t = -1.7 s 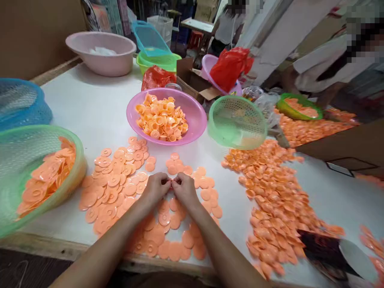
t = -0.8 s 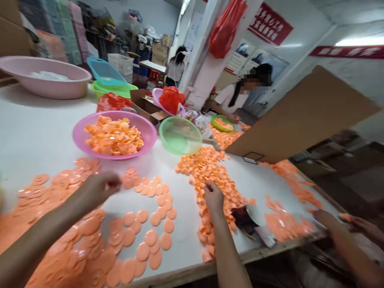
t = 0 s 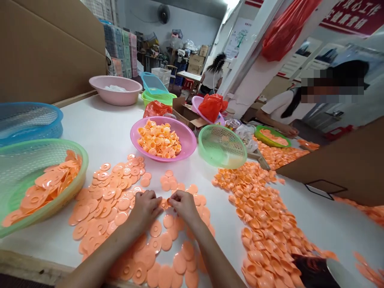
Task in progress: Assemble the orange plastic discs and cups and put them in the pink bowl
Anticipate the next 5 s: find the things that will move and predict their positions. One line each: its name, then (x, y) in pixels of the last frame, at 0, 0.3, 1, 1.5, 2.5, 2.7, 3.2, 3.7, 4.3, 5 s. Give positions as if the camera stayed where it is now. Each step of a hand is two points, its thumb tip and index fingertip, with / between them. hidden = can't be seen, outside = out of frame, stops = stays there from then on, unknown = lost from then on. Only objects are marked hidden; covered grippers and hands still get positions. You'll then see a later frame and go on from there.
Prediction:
orange plastic cup: hidden hidden hidden hidden (218, 195) (181, 196) (160, 205) (160, 205) hidden hidden
orange plastic disc: hidden hidden hidden (156, 227) (159, 208) (159, 207) (157, 208) (159, 208) hidden hidden
orange plastic cup: hidden hidden hidden hidden hidden (216, 194) (216, 194) (216, 194) (219, 193) (223, 192)
left hand: (160, 205)/(160, 208) (158, 204)/(161, 205) (161, 201)/(161, 207) (155, 222)/(158, 223) (156, 210)/(159, 206) (156, 211)/(159, 206) (157, 207)/(162, 206) (157, 204)/(158, 208) (156, 206)/(159, 189) (155, 207)/(159, 203)
right hand: (171, 200)/(170, 202) (170, 202)/(167, 204) (168, 202)/(165, 204) (207, 157)/(204, 152) (218, 193)/(217, 192) (185, 199)/(181, 194) (164, 204)/(164, 206) (164, 204)/(162, 206) (199, 158)/(198, 154) (221, 193)/(221, 195)

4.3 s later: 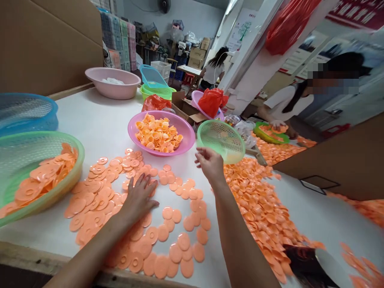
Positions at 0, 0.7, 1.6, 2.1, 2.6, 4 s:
orange plastic cup: (217, 187) (221, 186) (159, 196) (158, 194) (162, 182) hidden
orange plastic disc: hidden (163, 202) (158, 199) (159, 199) (162, 184) hidden
left hand: (155, 199)/(157, 183) (154, 200)/(157, 196) (156, 200)/(158, 199) (154, 195)/(156, 198) (146, 195)/(150, 200) (154, 202)/(157, 201)
right hand: (198, 152)/(197, 148) (219, 187)/(219, 189) (165, 196)/(164, 198) (164, 195)/(162, 197) (167, 178)/(168, 183) (208, 203)/(211, 207)

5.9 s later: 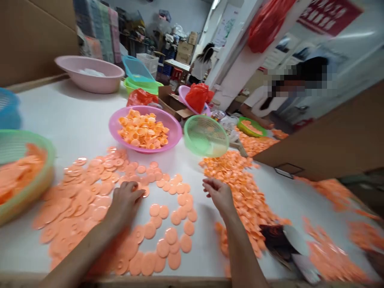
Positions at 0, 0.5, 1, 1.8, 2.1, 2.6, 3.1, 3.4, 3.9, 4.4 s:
orange plastic cup: hidden (219, 231) (152, 191) (150, 190) (152, 186) (150, 188) hidden hidden hidden hidden
orange plastic cup: hidden hidden hidden hidden hidden hidden (221, 233) (220, 228) (190, 201) (148, 192)
orange plastic disc: hidden hidden hidden hidden hidden hidden hidden (138, 189) (145, 195) (145, 194)
left hand: (139, 195)/(145, 194) (139, 196)/(143, 193) (145, 194)/(146, 194) (146, 193)/(148, 196) (148, 189)/(152, 191) (147, 182)/(150, 183) (126, 170)/(131, 170) (136, 188)/(142, 184) (142, 196)/(146, 191) (143, 196)/(144, 193)
right hand: (204, 183)/(203, 182) (221, 229)/(221, 232) (156, 189)/(155, 190) (156, 189)/(154, 191) (156, 189)/(153, 192) (166, 190)/(162, 187) (220, 230)/(218, 225) (218, 224)/(219, 220) (192, 202)/(190, 201) (153, 191)/(148, 195)

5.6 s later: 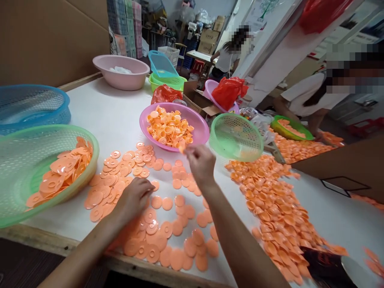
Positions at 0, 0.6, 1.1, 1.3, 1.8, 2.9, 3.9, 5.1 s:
orange plastic cup: hidden hidden (248, 238) (241, 237) (233, 233) (183, 196) (162, 185) hidden
orange plastic disc: hidden hidden (171, 201) (171, 198) (169, 199) (165, 193) (162, 188) hidden
left hand: (152, 192)/(157, 192) (169, 219)/(172, 218) (168, 207)/(173, 195) (169, 199)/(172, 199) (166, 197)/(167, 188) (164, 193)/(165, 190) (160, 185)/(161, 187) (163, 169)/(162, 163)
right hand: (187, 150)/(186, 151) (245, 236)/(241, 231) (244, 236)/(244, 229) (244, 232)/(242, 229) (237, 210)/(233, 209) (187, 195)/(185, 196) (167, 186)/(167, 188) (259, 237)/(255, 232)

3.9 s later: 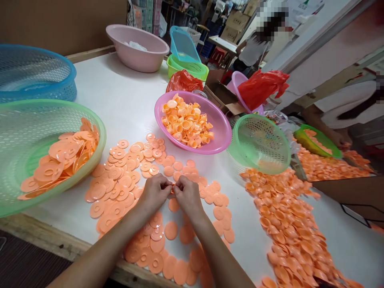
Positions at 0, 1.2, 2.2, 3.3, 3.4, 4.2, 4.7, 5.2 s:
orange plastic cup: hidden hidden (253, 255) (191, 199) (191, 200) (228, 144) hidden hidden
orange plastic disc: hidden hidden (172, 200) (186, 199) (188, 201) (226, 145) hidden hidden
orange plastic cup: hidden hidden hidden (256, 275) (256, 275) (256, 275) (256, 275) (197, 206)
orange plastic disc: hidden hidden hidden hidden hidden (157, 211) (157, 211) (167, 197)
left hand: (170, 186)/(171, 189) (179, 170)/(177, 161) (166, 214)/(173, 211) (185, 198)/(188, 196) (185, 192)/(190, 192) (157, 200)/(160, 196) (181, 196)/(179, 196) (166, 199)/(167, 196)
right hand: (177, 187)/(177, 190) (277, 263)/(270, 254) (257, 257)/(255, 245) (194, 202)/(188, 207) (195, 203)/(188, 207) (231, 153)/(228, 150) (275, 276)/(267, 267) (201, 205)/(201, 207)

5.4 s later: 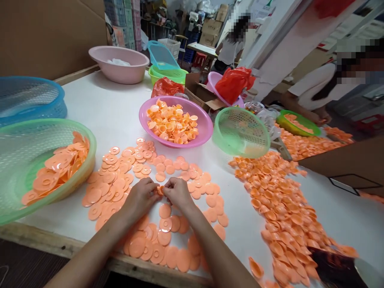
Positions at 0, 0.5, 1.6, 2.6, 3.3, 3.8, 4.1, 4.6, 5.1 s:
orange plastic cup: hidden hidden hidden (182, 196) (168, 191) hidden hidden hidden hidden
orange plastic disc: hidden hidden (172, 208) (169, 196) (167, 194) hidden hidden hidden hidden
orange plastic cup: hidden hidden hidden hidden hidden hidden hidden (239, 215) (235, 208)
left hand: (158, 193)/(160, 190) (155, 189)/(155, 192) (162, 230)/(161, 188) (166, 199)/(167, 197) (169, 191)/(168, 194) (168, 228)/(171, 228) (172, 210)/(176, 205) (166, 225)/(169, 224) (159, 220)/(164, 220)
right hand: (166, 190)/(164, 191) (164, 190)/(163, 192) (250, 241)/(245, 231) (184, 195)/(185, 197) (171, 192)/(171, 197) (203, 123)/(203, 119) (264, 206)/(258, 206) (254, 223)/(250, 220) (237, 206)/(235, 207)

